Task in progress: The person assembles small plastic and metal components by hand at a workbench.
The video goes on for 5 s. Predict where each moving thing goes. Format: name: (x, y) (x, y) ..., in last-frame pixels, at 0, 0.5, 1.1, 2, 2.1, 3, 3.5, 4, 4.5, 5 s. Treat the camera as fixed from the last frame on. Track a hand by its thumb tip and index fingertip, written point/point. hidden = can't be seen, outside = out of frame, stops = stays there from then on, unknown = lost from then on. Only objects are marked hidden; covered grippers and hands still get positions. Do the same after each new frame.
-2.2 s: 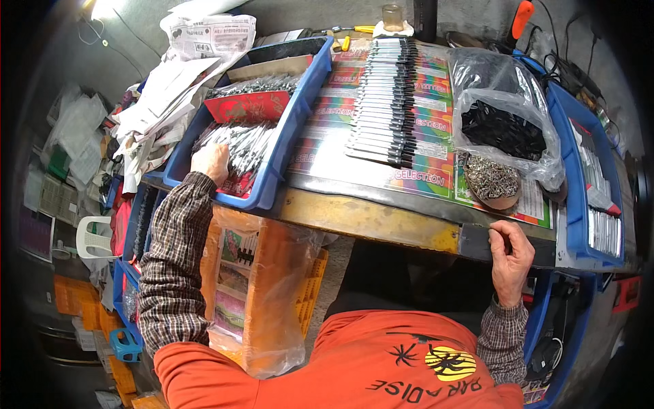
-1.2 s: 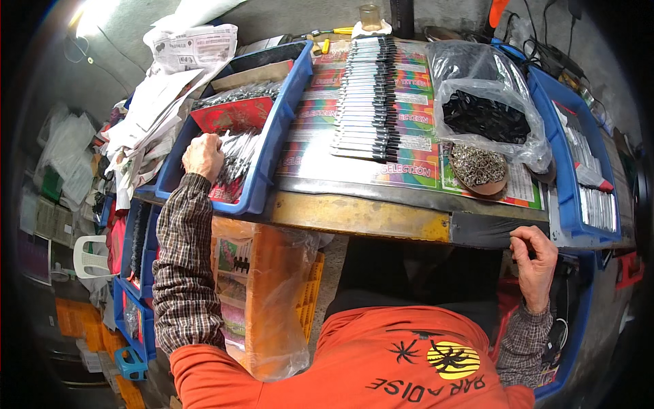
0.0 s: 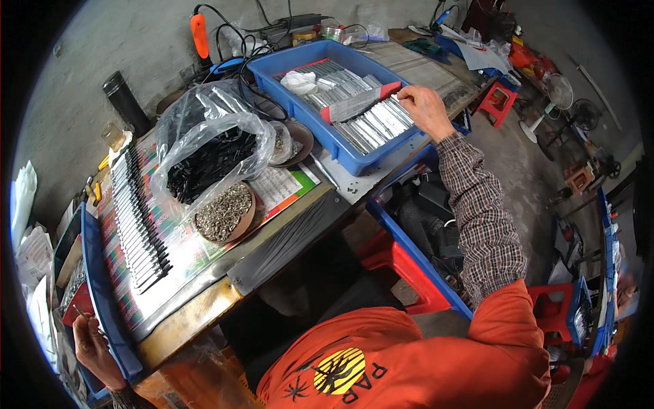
slim silver metal leg: (81, 313) (128, 311) (153, 303) (189, 297) (194, 297) (256, 294) (255, 291) (247, 282) (269, 320) (260, 294)
flat silver metal leg: hidden hidden hidden (342, 152) (329, 157) (263, 293) (262, 288) (254, 279) (267, 315) (258, 294)
left hand: (88, 319)/(89, 317) (125, 308)/(131, 308) (156, 306)/(157, 300) (194, 307)/(192, 303) (200, 305)/(197, 301) (258, 302)/(260, 293) (259, 301)/(262, 292) (251, 292)/(255, 284) (267, 311)/(273, 309) (263, 303)/(263, 296)
right hand: (401, 99)/(401, 96) (399, 101)/(392, 93) (393, 99)/(391, 94) (341, 159)/(343, 153) (331, 174)/(333, 168) (271, 311)/(242, 278) (271, 309)/(243, 278) (264, 299)/(239, 270) (261, 298)/(254, 292) (255, 292)/(250, 284)

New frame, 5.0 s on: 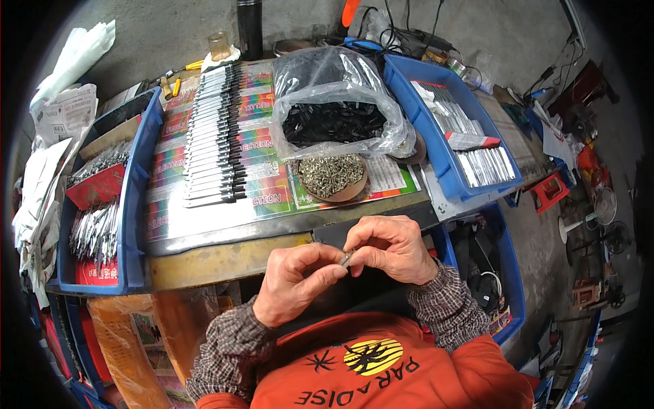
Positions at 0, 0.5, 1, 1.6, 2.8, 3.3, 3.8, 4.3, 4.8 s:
slim silver metal leg: (342, 263) (325, 246) (313, 248) (305, 247) (322, 263) (333, 272) (332, 278) (335, 295) (336, 304)
flat silver metal leg: (345, 262) (327, 245) (316, 249) (308, 248) (325, 265) (336, 273) (334, 280) (337, 296) (337, 305)
black plastic hinge cap: hidden hidden hidden hidden (354, 238) (348, 258) (342, 270) (345, 288) (345, 299)
left hand: (344, 272)/(342, 265) (328, 254)/(324, 242) (309, 256)/(307, 247) (302, 257)/(301, 247) (317, 269)/(318, 261) (329, 279)/(329, 269) (329, 284)/(330, 274) (330, 301)/(333, 290) (334, 309)/(335, 299)
right hand: (351, 258)/(347, 249) (333, 240)/(333, 231) (345, 129)/(342, 121) (337, 130)/(330, 125) (361, 240)/(354, 228) (355, 258)/(346, 249) (348, 262)/(340, 264) (347, 291)/(340, 282) (343, 305)/(339, 294)

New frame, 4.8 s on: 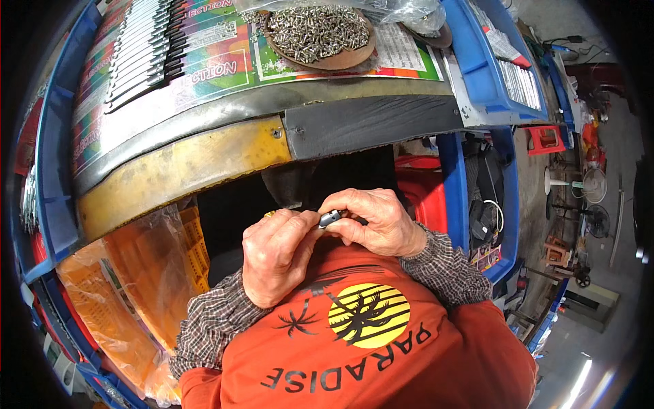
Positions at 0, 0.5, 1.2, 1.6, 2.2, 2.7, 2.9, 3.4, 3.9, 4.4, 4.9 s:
slim silver metal leg: (318, 225) (316, 230) (318, 234) (316, 233) (316, 233) (318, 229) (316, 224) (311, 202) (274, 184) (275, 188) (277, 188)
flat silver metal leg: (320, 227) (317, 232) (319, 236) (317, 234) (317, 235) (319, 231) (317, 226) (312, 205) (275, 186) (276, 191) (278, 191)
black plastic hinge cap: (330, 218) (330, 225) (332, 230) (330, 229) (329, 230) (331, 225) (330, 221) (327, 199) (290, 179) stops
left hand: (315, 231)/(317, 219) (315, 237)/(314, 225) (319, 240)/(317, 231) (318, 240)/(315, 229) (315, 240)/(313, 228) (316, 234)/(316, 225) (316, 229)/(316, 217) (308, 210)/(309, 197) (271, 196)/(267, 181) (273, 201)/(267, 187) (274, 203)/(268, 189)
right hand: (328, 228)/(323, 211) (334, 229)/(329, 217) (334, 233)/(329, 224) (332, 233)/(328, 224) (333, 232)/(329, 223) (333, 229)/(331, 217) (334, 224)/(330, 212) (354, 181)/(354, 160) (345, 86)/(345, 49) (344, 83)/(350, 61) (345, 75)/(354, 67)

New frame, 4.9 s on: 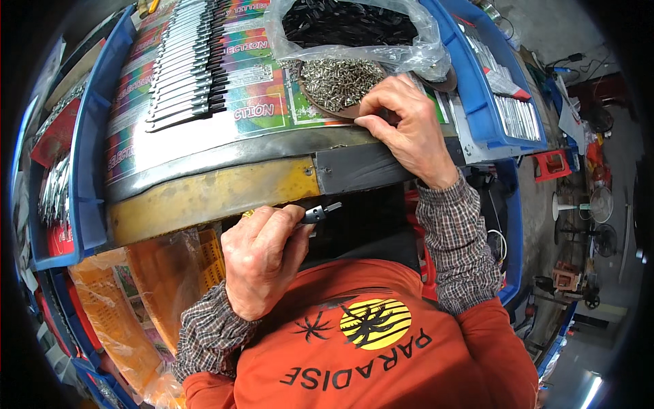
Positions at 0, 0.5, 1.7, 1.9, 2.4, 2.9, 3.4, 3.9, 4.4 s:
black plastic hinge cap: (317, 214) (325, 221) (337, 224) (336, 219) (340, 214) (337, 215) (335, 218) (327, 203) (312, 204)
left hand: (300, 231)/(297, 218) (313, 235)/(310, 222) (319, 236)/(325, 219) (320, 230)/(325, 213) (321, 229)/(325, 213) (319, 227)/(323, 213) (321, 227)/(325, 213) (307, 218)/(308, 205) (294, 220)/(292, 206)
right hand: (363, 121)/(370, 115) (336, 217)/(341, 206) (342, 221)/(337, 219) (341, 212)/(332, 219) (339, 210)/(330, 216) (345, 207)/(329, 214) (336, 208)/(332, 219) (367, 148)/(373, 133) (355, 131)/(364, 104)

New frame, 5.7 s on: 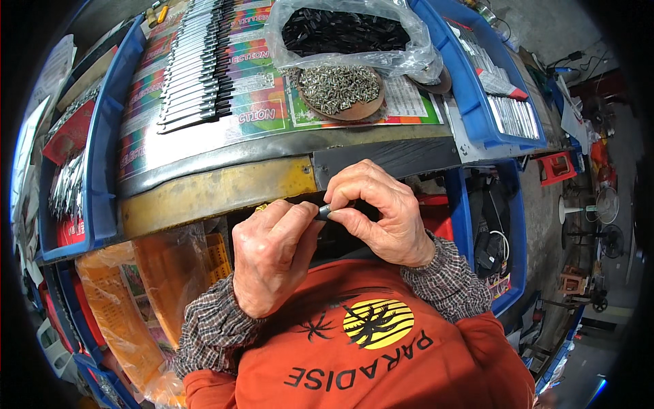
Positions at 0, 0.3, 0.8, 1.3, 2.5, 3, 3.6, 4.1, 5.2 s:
right hand: (332, 214)/(340, 205) (333, 217)/(336, 205) (336, 219)/(333, 208) (336, 219)/(333, 205) (326, 203)/(323, 197) (329, 200)/(324, 197) (336, 200)/(325, 197) (329, 203)/(325, 199) (338, 200)/(327, 196)

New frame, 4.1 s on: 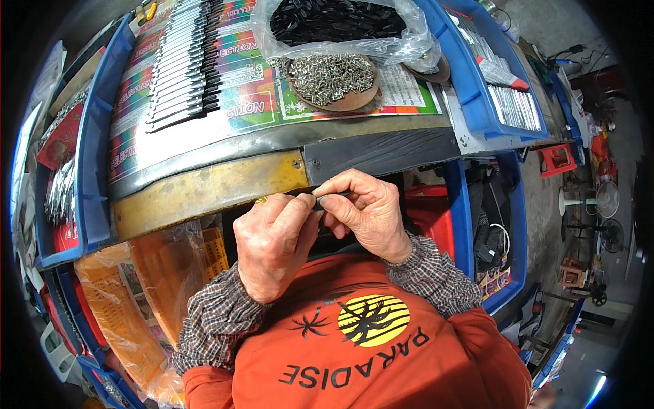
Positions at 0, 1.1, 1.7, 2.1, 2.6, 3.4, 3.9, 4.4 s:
black plastic hinge cap: (318, 202) (324, 202) (316, 182) (188, 69) hidden hidden hidden hidden
left hand: (310, 215)/(311, 201) (314, 213)/(311, 200) (295, 198)/(292, 185) (183, 77)/(177, 70) (181, 24)/(186, 15) (190, 14)/(197, 7) (183, 13)/(187, 7) (91, 83)/(88, 83)
right hand: (322, 198)/(317, 194) (331, 195)/(319, 191) (332, 189)/(328, 166) (335, 164)/(334, 146) (337, 178)/(337, 162) (339, 194)/(337, 175) (341, 188)/(341, 171) (346, 173)/(347, 162)

